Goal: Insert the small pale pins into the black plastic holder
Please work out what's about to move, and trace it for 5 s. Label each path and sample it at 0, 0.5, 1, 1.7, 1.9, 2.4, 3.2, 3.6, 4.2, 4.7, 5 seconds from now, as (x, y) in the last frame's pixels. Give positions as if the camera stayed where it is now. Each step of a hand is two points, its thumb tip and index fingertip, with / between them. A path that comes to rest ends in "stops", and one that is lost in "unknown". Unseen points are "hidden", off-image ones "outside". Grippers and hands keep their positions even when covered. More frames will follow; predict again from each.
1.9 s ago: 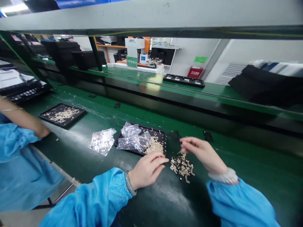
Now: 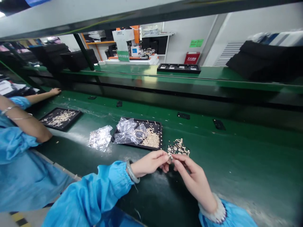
small pale pin: (170, 157) (162, 154) (158, 147) (155, 147) (155, 147) (155, 136) (151, 141) (152, 143) (155, 136) (152, 144) (160, 145)
left hand: (172, 157)/(169, 163) (161, 153)/(160, 146) (158, 147)/(158, 149) (153, 149)/(157, 148) (151, 148)/(155, 149) (146, 136)/(147, 141) (149, 142)/(152, 143) (150, 143)/(151, 144) (147, 140)/(149, 142) (150, 143)/(151, 147) (153, 148)/(155, 148)
right hand: (175, 162)/(171, 157) (163, 152)/(164, 156) (160, 146)/(160, 150) (159, 150)/(155, 149) (157, 148)/(154, 148) (158, 136)/(157, 136) (153, 142)/(152, 142) (155, 142)/(153, 143) (158, 138)/(156, 137) (152, 143)/(153, 147) (161, 146)/(163, 150)

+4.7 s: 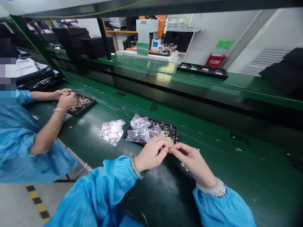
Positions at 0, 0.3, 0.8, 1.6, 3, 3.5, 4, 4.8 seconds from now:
black plastic holder: (121, 93) (121, 93) (121, 93) (121, 93) (121, 93) (121, 93) (157, 83) (200, 176)
small pale pin: (169, 149) (179, 152) (186, 169) (186, 170) (170, 177) (171, 175) (172, 174) (198, 180)
left hand: (168, 147)/(168, 151) (169, 153)/(170, 153) (168, 156)/(167, 154) (169, 154)/(167, 154) (159, 138)/(161, 135) (133, 102)/(131, 100) (135, 92)/(135, 89) (181, 159)/(184, 160)
right hand: (171, 148)/(170, 152) (181, 153)/(181, 157) (188, 170)/(188, 176) (188, 171)/(188, 176) (174, 177)/(174, 185) unknown

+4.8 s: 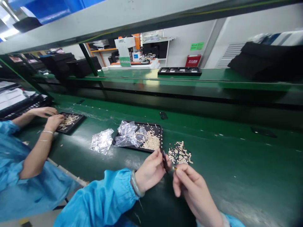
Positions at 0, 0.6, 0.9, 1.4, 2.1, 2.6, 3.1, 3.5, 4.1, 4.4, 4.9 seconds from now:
black plastic holder: (165, 161) (157, 159) (157, 159) (157, 159) (158, 159) (157, 158) (159, 158) (161, 158) (162, 160) (162, 161) (165, 164)
small pale pin: (175, 168) (163, 172) (163, 172) (162, 172) (163, 172) (166, 172) (170, 173) (171, 172) hidden hidden hidden
left hand: (163, 154)/(165, 154) (163, 157)/(163, 152) (163, 158)/(164, 153) (164, 158)/(164, 153) (163, 155)/(164, 153) (160, 153)/(161, 155) (159, 154)/(159, 155) (159, 156)/(159, 155) (158, 160)/(159, 160) (159, 161)/(159, 160) (168, 158)/(168, 163)
right hand: (178, 169)/(177, 176) (165, 170)/(165, 179) (165, 170)/(165, 179) (165, 171)/(165, 179) (165, 171)/(165, 179) (168, 172)/(167, 178) (172, 173)/(170, 177) (174, 173)/(172, 176) (175, 175)/(171, 174) (171, 177)/(167, 176) (177, 175)/(168, 171)

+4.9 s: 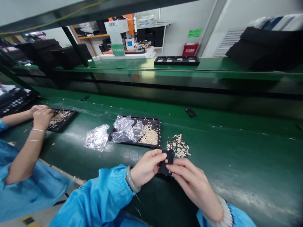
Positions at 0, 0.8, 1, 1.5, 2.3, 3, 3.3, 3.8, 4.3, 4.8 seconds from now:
black plastic holder: (166, 162) (167, 165) (166, 166) (165, 167) (166, 168) (168, 164) (169, 161) (169, 152) (169, 151) (166, 143)
left hand: (167, 153)/(166, 157) (167, 157)/(168, 160) (166, 158)/(169, 162) (166, 159)/(169, 165) (166, 160)/(171, 166) (166, 157)/(171, 163) (164, 156)/(170, 159) (160, 159)/(168, 158) (161, 162)/(169, 160) (167, 166)/(174, 162)
right hand: (176, 170)/(167, 166) (175, 163)/(175, 167) (173, 164)/(176, 173) (171, 168)/(176, 176) (171, 171)/(177, 178) (178, 159)/(173, 167) (179, 157)/(175, 163) (177, 159)/(174, 170) (178, 159)/(174, 169) (174, 148)/(175, 156)

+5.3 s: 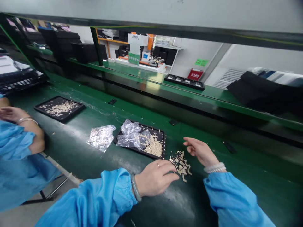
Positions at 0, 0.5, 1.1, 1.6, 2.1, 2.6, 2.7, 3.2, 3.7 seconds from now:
small pale pin: hidden hidden hidden (181, 173) (178, 174) (172, 166) (169, 162) (161, 154) (160, 152)
left hand: (174, 179)/(178, 177) (173, 172)/(172, 173) (180, 167)/(178, 166) (178, 172)/(179, 173) (177, 173)/(177, 174) (170, 165)/(171, 168) (167, 162)/(169, 164) (159, 154)/(161, 156) (156, 151)/(159, 154)
right hand: (186, 138)/(184, 140) (190, 177)/(187, 177) (190, 177)/(185, 173) (185, 177)/(181, 173) (180, 175)/(178, 181) (176, 170)/(174, 167) (172, 166)/(170, 163) (164, 156)/(161, 155) (165, 152)/(163, 154)

